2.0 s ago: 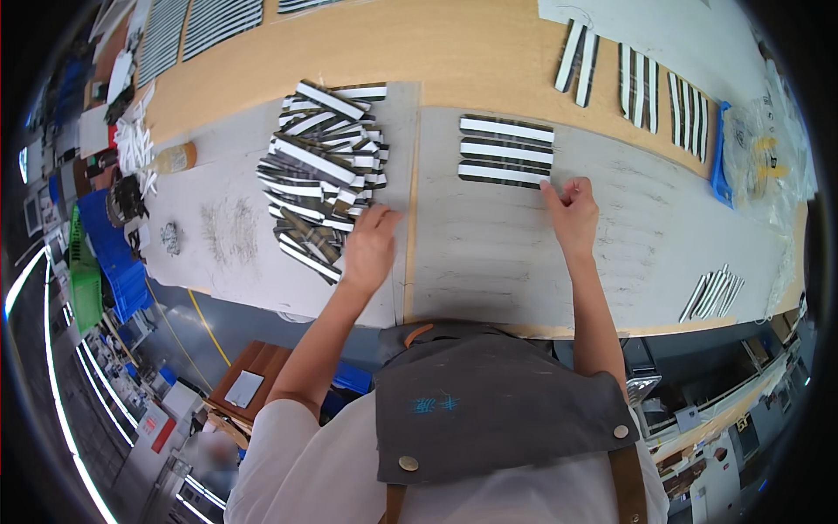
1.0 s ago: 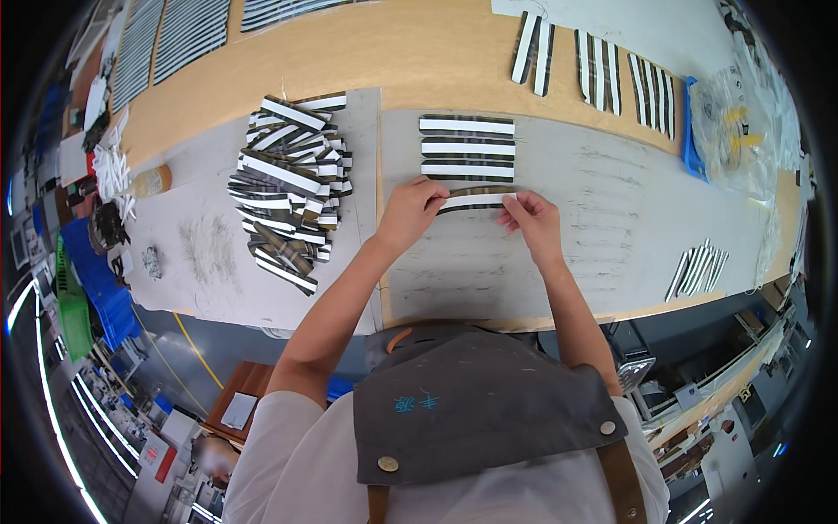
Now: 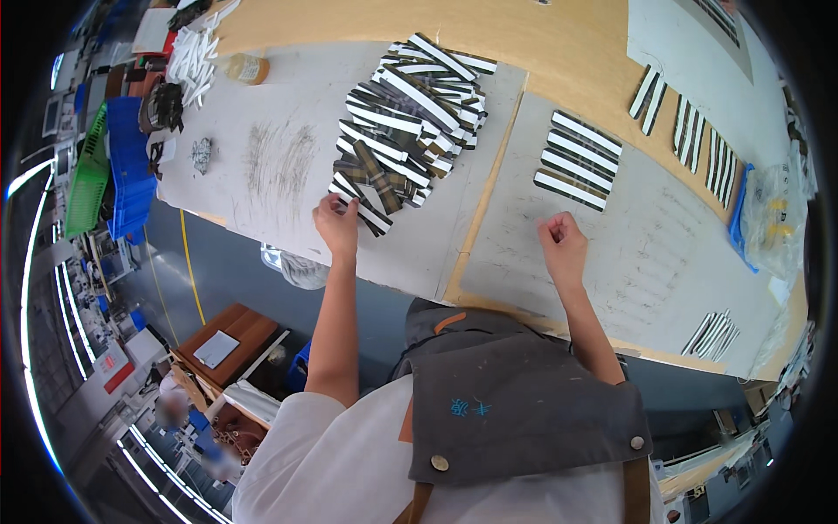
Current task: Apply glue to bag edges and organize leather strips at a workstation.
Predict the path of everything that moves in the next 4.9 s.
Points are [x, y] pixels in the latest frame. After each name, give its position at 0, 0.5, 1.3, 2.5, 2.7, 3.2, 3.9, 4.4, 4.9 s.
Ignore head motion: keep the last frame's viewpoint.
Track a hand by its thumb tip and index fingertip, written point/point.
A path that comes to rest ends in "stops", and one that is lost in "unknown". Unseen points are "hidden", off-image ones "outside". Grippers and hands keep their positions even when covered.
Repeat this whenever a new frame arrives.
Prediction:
plaid strip with white band: [363, 200] [327, 220] [531, 239] [566, 205] stops
plaid strip with white band: [360, 212] [340, 227] [340, 212] [340, 212] [335, 207] [529, 256] [556, 222] stops
plaid strip with white band: [377, 177] [377, 177] [377, 177] [377, 177] [377, 177] [377, 177] [377, 177] [361, 169] [528, 274]
left hand: [355, 198]/[339, 200] [334, 216]/[306, 197] [510, 241]/[508, 231] [488, 199]/[480, 199] [340, 207]/[317, 201] [514, 260]/[512, 248] [515, 213]/[505, 197] [384, 197]/[370, 209] [483, 267]/[495, 257]
right hand: [541, 221]/[551, 229] [525, 229]/[537, 236] [559, 235]/[552, 238] [597, 216]/[602, 224] [611, 224]/[609, 232] [526, 255]/[524, 251] [579, 227]/[587, 228] [587, 242]/[591, 243] [542, 269]/[538, 261]

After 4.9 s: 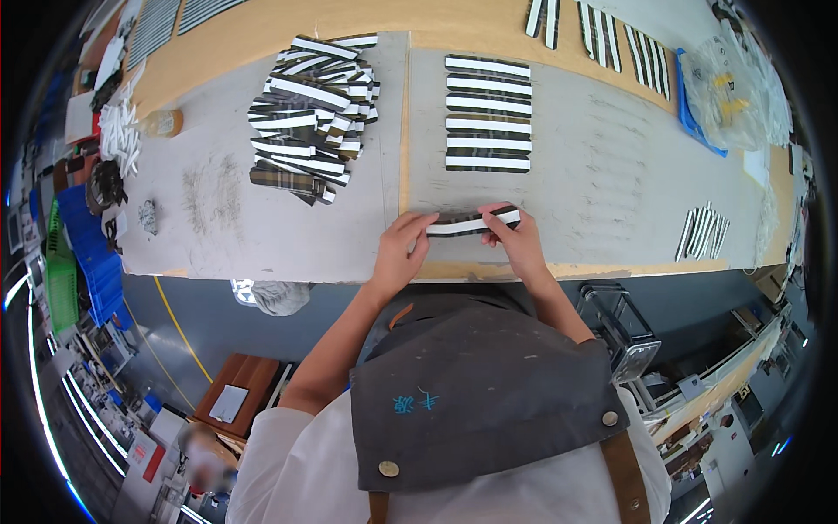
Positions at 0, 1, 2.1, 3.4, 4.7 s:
plaid strip with white band: [471, 224] [487, 181] stops
plaid strip with white band: hidden hidden [410, 222] [486, 206] [487, 201]
plaid strip with white band: hidden hidden hidden [412, 217] [365, 214]
left hand: [427, 234]/[435, 220] [366, 171]/[349, 169] [409, 241]/[398, 226] [374, 230]/[371, 229] [472, 237]/[468, 201]
right hand: [488, 216]/[483, 210] [537, 184]/[546, 182] [421, 223]/[421, 220] [525, 203]/[521, 197] [530, 192]/[537, 187]

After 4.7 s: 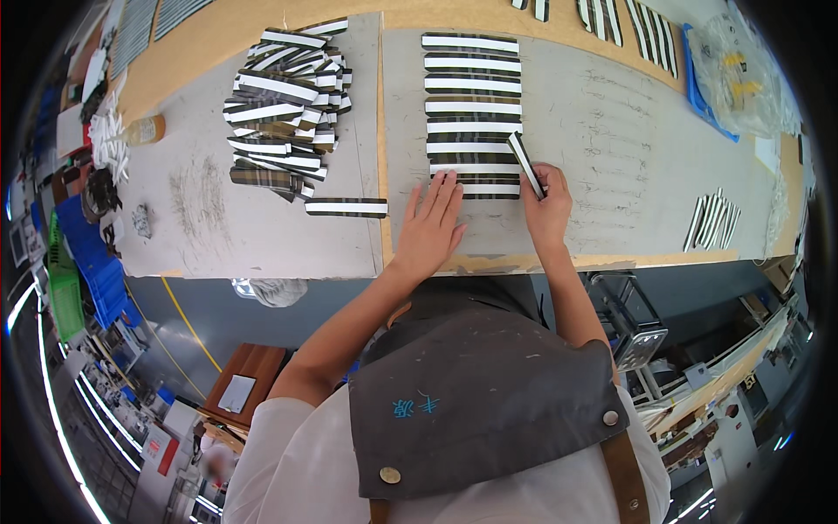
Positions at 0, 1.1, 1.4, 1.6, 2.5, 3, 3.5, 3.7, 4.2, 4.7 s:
plaid strip with white band: [526, 166] [474, 219] [474, 209] stops
plaid strip with white band: [347, 207] [347, 207] [347, 207] [347, 207] [468, 237] [473, 228] [465, 234] stops
small bunch of plaid strips: [270, 179] [270, 179] [270, 179] [270, 179] [270, 179] [270, 179] [270, 179] [269, 178] [304, 202] [544, 226]
left hand: [462, 227]/[456, 189] [434, 215]/[430, 209] [438, 212]/[437, 205] [409, 211]/[410, 201] [438, 228]/[434, 216] [437, 221]/[429, 217] [400, 217]/[398, 207] [294, 194]/[291, 166] [313, 208]/[309, 204] [517, 249]/[517, 220]
right hand: [524, 177]/[532, 172] [502, 225]/[505, 213] [509, 210]/[512, 206] [511, 210]/[518, 207] [500, 232]/[504, 223] [503, 222]/[519, 221] [517, 221]/[527, 223] [520, 222]/[526, 222] [473, 243]/[477, 232] [559, 203]/[541, 201]

